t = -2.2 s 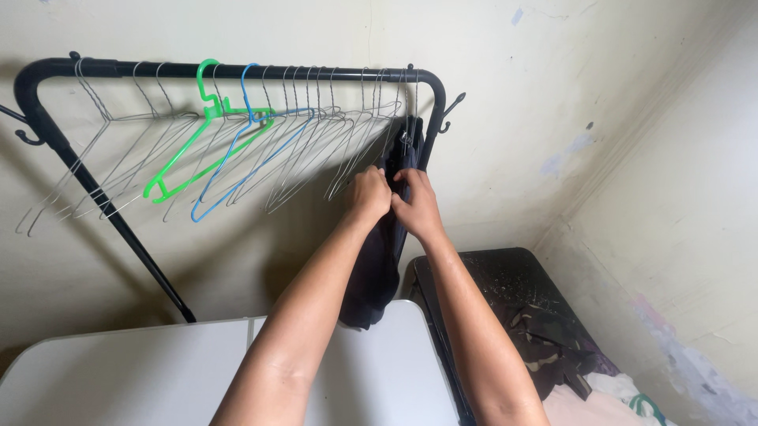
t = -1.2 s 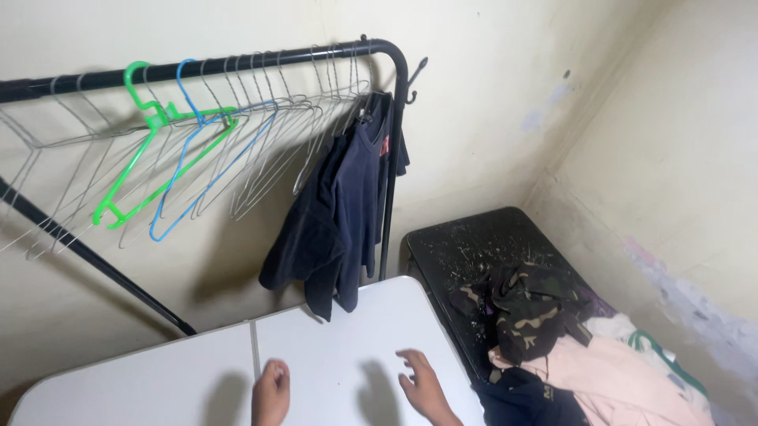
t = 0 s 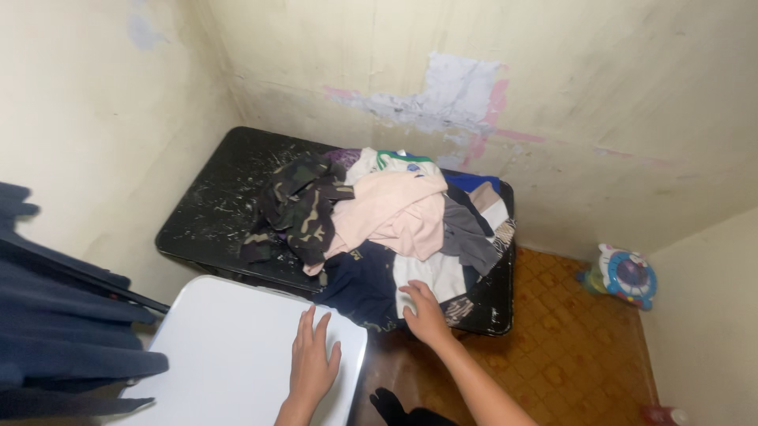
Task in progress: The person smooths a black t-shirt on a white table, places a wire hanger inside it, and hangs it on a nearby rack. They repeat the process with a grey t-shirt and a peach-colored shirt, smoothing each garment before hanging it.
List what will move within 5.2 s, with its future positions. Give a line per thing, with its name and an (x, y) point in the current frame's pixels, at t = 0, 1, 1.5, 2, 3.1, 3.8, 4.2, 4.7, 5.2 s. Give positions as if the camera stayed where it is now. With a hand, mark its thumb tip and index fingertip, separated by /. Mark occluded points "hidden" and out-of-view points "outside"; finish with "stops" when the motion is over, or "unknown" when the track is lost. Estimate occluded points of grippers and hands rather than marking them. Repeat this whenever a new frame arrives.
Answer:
grey t-shirt: (465, 237) (460, 201) (513, 122) (496, 155) (230, 389) outside outside outside outside
peach shirt: (388, 215) (388, 215) (388, 215) (387, 198) (352, 168) stops
left hand: (336, 344)/(328, 312) (378, 320)/(368, 296) (415, 275)/(400, 247) (385, 178)/(385, 175) outside outside outside outside outside
right hand: (406, 306)/(401, 288) (469, 207)/(468, 199) (563, 109)/(564, 103) (570, 74)/(571, 63) (197, 257)/(193, 264) outside outside outside outside

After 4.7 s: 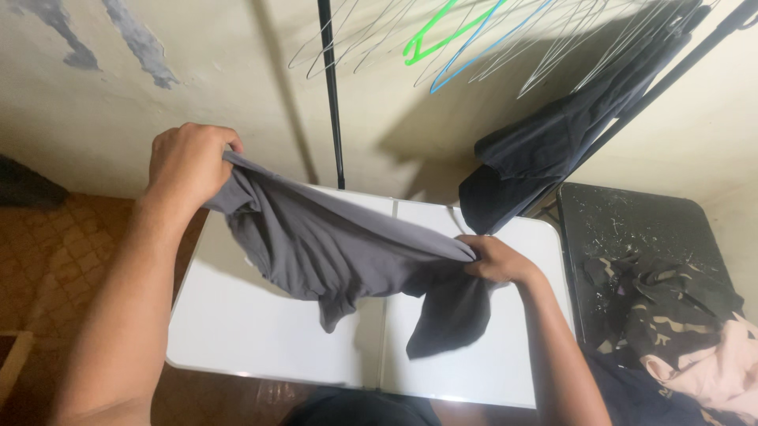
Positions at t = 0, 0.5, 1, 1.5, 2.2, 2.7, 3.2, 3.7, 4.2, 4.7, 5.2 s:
grey t-shirt: (349, 254) (352, 248) (360, 302) (365, 320) (367, 311) (373, 296) (358, 332) (352, 343) (351, 337) (351, 341) (357, 338)
left hand: (222, 159)/(236, 149) (217, 276)/(224, 255) (269, 361)/(274, 356) (270, 389)/(278, 383) (312, 318)/(308, 319) (354, 266)/(344, 241) (331, 290)/(322, 271) (326, 328)/(314, 301) (326, 328)/(315, 303) (325, 325)/(315, 301) (324, 322)/(314, 298)
right hand: (469, 268)/(458, 247) (481, 288)/(468, 271) (446, 368)/(445, 352) outside/(433, 411) (436, 322)/(439, 306) (433, 279)/(431, 268) (408, 308)/(412, 295) (410, 345)/(421, 328) (458, 292)/(473, 282) (472, 295)/(467, 294) (492, 299)/(485, 299)

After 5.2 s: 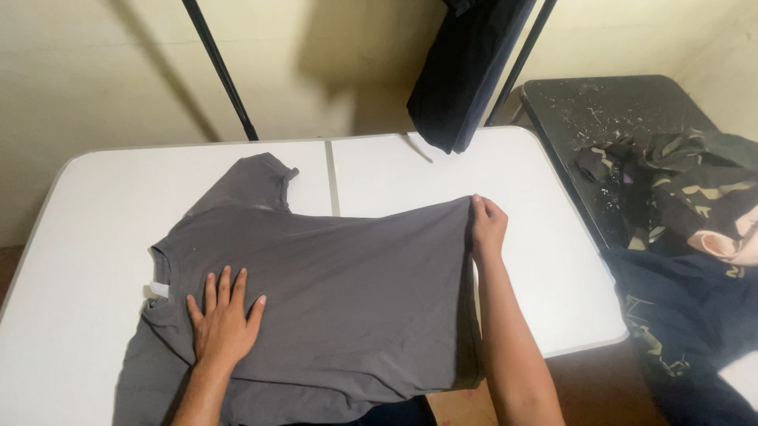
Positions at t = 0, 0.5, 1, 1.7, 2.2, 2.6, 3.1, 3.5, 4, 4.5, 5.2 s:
grey t-shirt: (314, 308) (302, 311) (320, 297) (319, 276) (316, 274) (314, 269) (311, 273) (313, 247) (314, 243) (306, 249) (306, 246)
left hand: (260, 299)/(238, 272) (256, 243)/(252, 228) (292, 213)/(262, 180) (255, 183)/(229, 162) (306, 207)/(288, 181) (279, 188)/(258, 162) (294, 235)/(269, 204) (294, 208)/(268, 179) (279, 207)/(263, 180) (286, 297)/(265, 266) (244, 321)/(219, 286)
right hand: (476, 199)/(468, 205) (425, 209)/(422, 202) (408, 236)/(420, 217) (428, 209)/(437, 189) (366, 217)/(369, 196) (429, 198)/(440, 178) (374, 226)/(381, 202) (374, 199)/(378, 178) (442, 209)/(455, 190) (335, 274)/(337, 246) (444, 261)/(453, 239)

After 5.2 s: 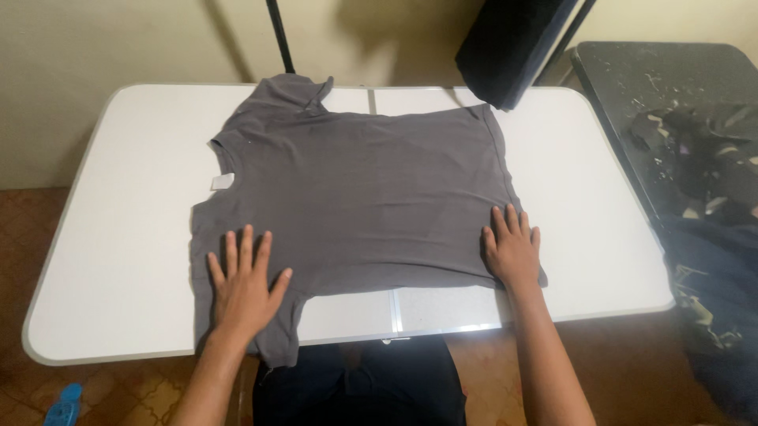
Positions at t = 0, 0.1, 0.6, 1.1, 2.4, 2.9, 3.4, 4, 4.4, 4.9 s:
grey t-shirt: (349, 201) (345, 206) (329, 210) (334, 230) (280, 172) (256, 140) (275, 185) (298, 223) (297, 230) (331, 223)
left hand: (288, 269)/(264, 233) (300, 294)/(280, 254) (298, 357)/(306, 312) (295, 388)/(292, 388) (266, 270)/(236, 243) (264, 263)/(231, 234) (246, 230)/(222, 200) (239, 308)/(207, 276) (243, 286)/(213, 267) (281, 264)/(252, 233)
right hand: (487, 229)/(497, 207) (488, 227)/(497, 206) (503, 240)/(530, 221) (536, 282)/(547, 279) (240, 173)/(231, 151) (260, 112)/(258, 90) (260, 181)/(247, 156) (278, 172)/(277, 147) (366, 175)/(359, 157) (420, 159)/(427, 136)

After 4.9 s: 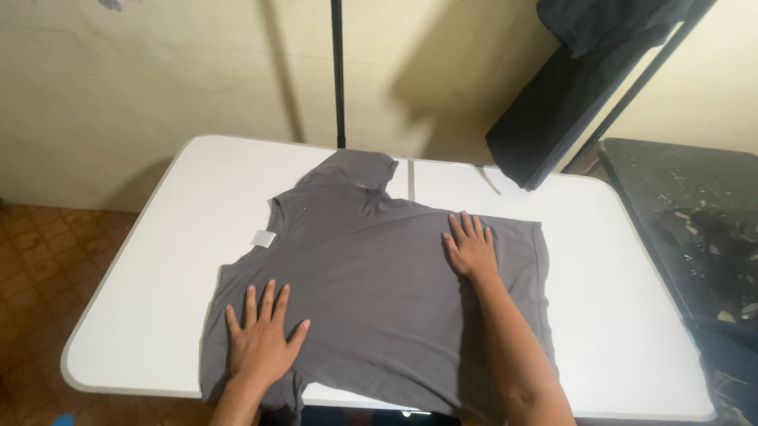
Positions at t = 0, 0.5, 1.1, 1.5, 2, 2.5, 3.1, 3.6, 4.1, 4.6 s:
grey t-shirt: (373, 296) (384, 288) (727, 123) (727, 123) (727, 123) (727, 123) (727, 123) (727, 123) (727, 123) (389, 258)
wire hanger: hidden hidden hidden hidden hidden outside outside (301, 226) (230, 254) (225, 224)
left hand: (305, 322)/(282, 287) (300, 313)/(279, 286) outside outside outside outside (391, 23)/(393, 22) (278, 289)/(281, 288) (207, 306)/(212, 305) (190, 268)/(194, 268)
right hand: (447, 235)/(454, 214) (457, 276)/(464, 249) (444, 278)/(452, 256) unknown

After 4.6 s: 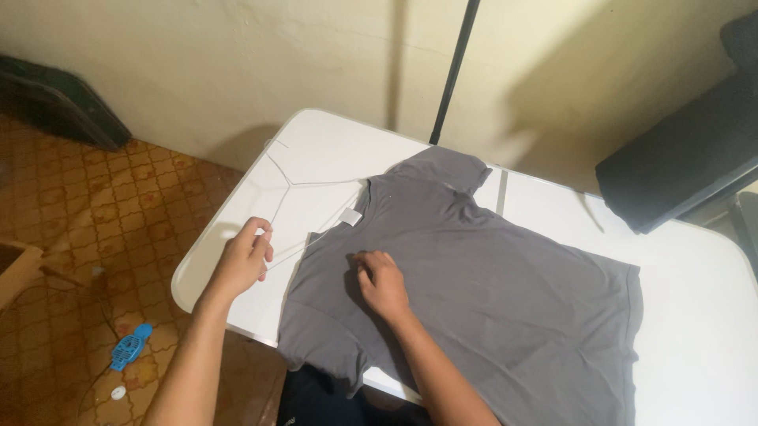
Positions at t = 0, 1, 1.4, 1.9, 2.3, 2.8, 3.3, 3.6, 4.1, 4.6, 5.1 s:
grey t-shirt: (456, 290) (457, 279) (447, 282) (435, 287) (426, 286) (428, 290) (419, 292) (419, 295) (417, 297) (419, 304) (367, 269)
wire hanger: (306, 204) (345, 189) (348, 195) (349, 190) (357, 188) (349, 187) (359, 188) (355, 183) (331, 212) (346, 202) (361, 129)
left hand: (270, 236)/(273, 236) (321, 201)/(319, 198) (320, 208)/(321, 202) (318, 248)/(303, 253) (306, 259)/(297, 264) (323, 241)/(321, 243) (297, 254)/(298, 249) (292, 249)/(292, 245) (301, 257)/(292, 250) (284, 245)/(284, 238) (226, 144)/(229, 137)
right hand: (361, 267)/(355, 258) (360, 271)/(351, 258) (350, 249)/(345, 238) (324, 222)/(317, 220) (330, 209)/(330, 208) (318, 219)/(313, 215) (336, 220)/(333, 215) (336, 217)/(330, 211) (304, 253)/(297, 245) (379, 210)/(356, 183) (454, 149)/(432, 153)

